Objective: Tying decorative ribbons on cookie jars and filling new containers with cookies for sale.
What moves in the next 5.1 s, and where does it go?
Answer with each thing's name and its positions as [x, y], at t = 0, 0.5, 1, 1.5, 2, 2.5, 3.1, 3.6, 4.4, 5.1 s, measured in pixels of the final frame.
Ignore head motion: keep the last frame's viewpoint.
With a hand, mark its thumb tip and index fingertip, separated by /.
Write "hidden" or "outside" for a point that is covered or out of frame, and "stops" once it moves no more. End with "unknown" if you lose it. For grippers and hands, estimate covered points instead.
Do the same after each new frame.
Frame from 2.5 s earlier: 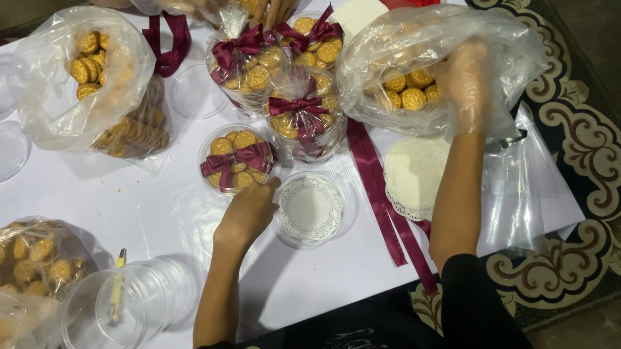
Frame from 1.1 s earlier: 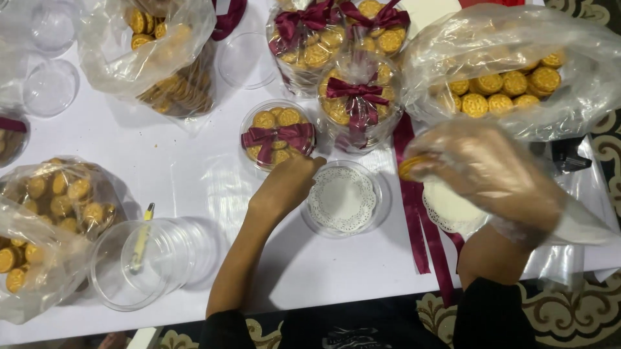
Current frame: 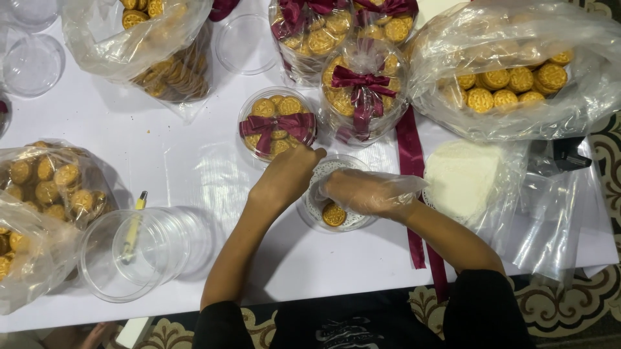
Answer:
left hand: [304, 176]/[318, 162] [303, 175]/[319, 159] [300, 174]/[319, 158] [302, 174]/[318, 162] [302, 172]/[319, 163] [301, 172]/[319, 160] [304, 172]/[320, 161] [314, 171]/[316, 166] stops
right hand: [329, 204]/[321, 208] [340, 204]/[329, 205] [334, 211]/[325, 210] [335, 202]/[330, 190] [329, 185]/[329, 189] [334, 200]/[329, 190] [393, 163]/[386, 166] [539, 96]/[533, 71] [491, 80]/[517, 99] [505, 71]/[513, 83]

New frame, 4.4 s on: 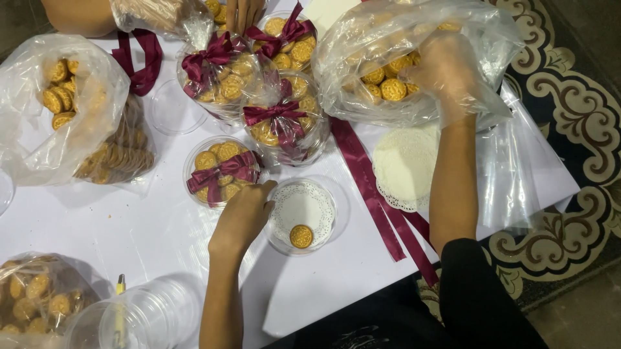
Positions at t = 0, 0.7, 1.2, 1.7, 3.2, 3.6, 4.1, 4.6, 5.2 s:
round golden patterned cookie: hidden hidden hidden [422, 112] [325, 226] stops
left hand: [265, 204]/[269, 199] [268, 206]/[274, 191] [266, 206]/[272, 192] [268, 221]/[263, 207] [262, 221]/[266, 199] stops
right hand: [398, 71]/[425, 81] [404, 61]/[414, 69] [407, 53]/[426, 67] [426, 109]/[417, 94] [311, 217]/[310, 223] [307, 221]/[305, 227] [305, 225]/[304, 228] [297, 230]/[295, 236] [309, 222]/[308, 229]

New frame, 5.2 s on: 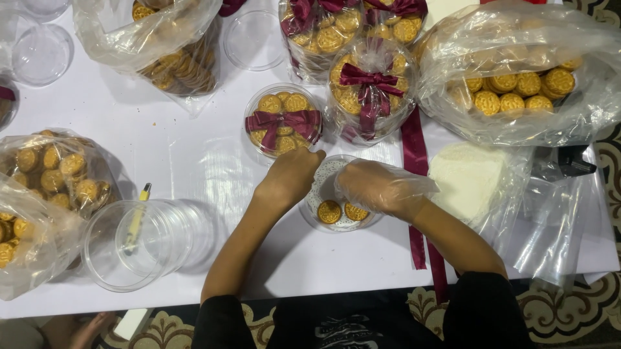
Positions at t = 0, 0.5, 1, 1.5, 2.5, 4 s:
round golden patterned cookie: [357, 210] [339, 216] stops
right hand: [356, 199]/[351, 205] [371, 187]/[362, 193] [535, 106]/[529, 98] [559, 86]/[556, 66] [525, 108]/[536, 115] [369, 168]/[363, 175]

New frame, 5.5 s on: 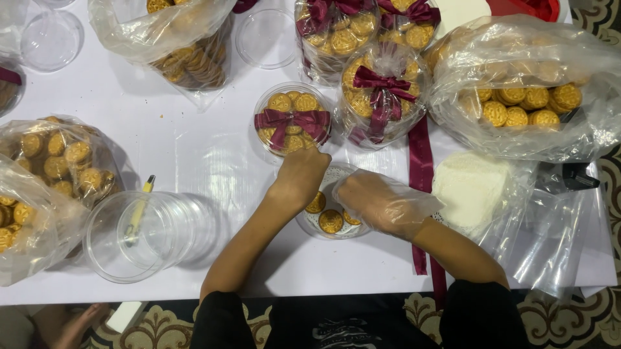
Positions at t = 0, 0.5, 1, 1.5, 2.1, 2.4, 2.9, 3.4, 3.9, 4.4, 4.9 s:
right hand: [352, 201]/[355, 204] [352, 200]/[355, 204] [342, 201]/[346, 208] [346, 201]/[347, 209] [414, 160]/[403, 170] [578, 105]/[552, 98] [551, 93]/[556, 110] [535, 104]/[549, 98] [522, 111]/[534, 104] [513, 107]/[530, 118] [545, 98]/[536, 113]

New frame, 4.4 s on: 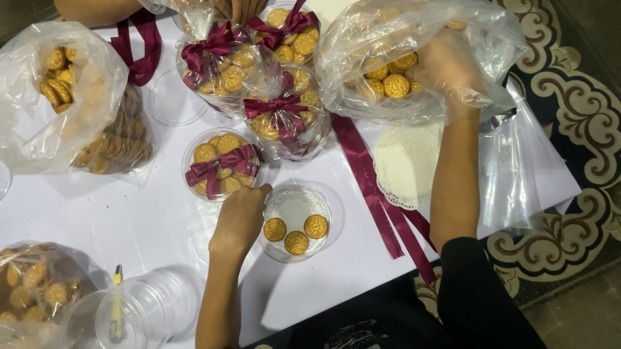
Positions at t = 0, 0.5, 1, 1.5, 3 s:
round golden patterned cookie: hidden hidden [410, 120] [285, 229] [307, 236]
left hand: [243, 211]/[262, 205] [244, 211]/[262, 206] [247, 222]/[257, 210] [256, 218]/[261, 202] [253, 212]/[261, 206]
right hand: [410, 76]/[427, 81] [433, 57]/[430, 74] [408, 112]/[408, 120] [286, 223]/[276, 226] [307, 219]/[303, 225]

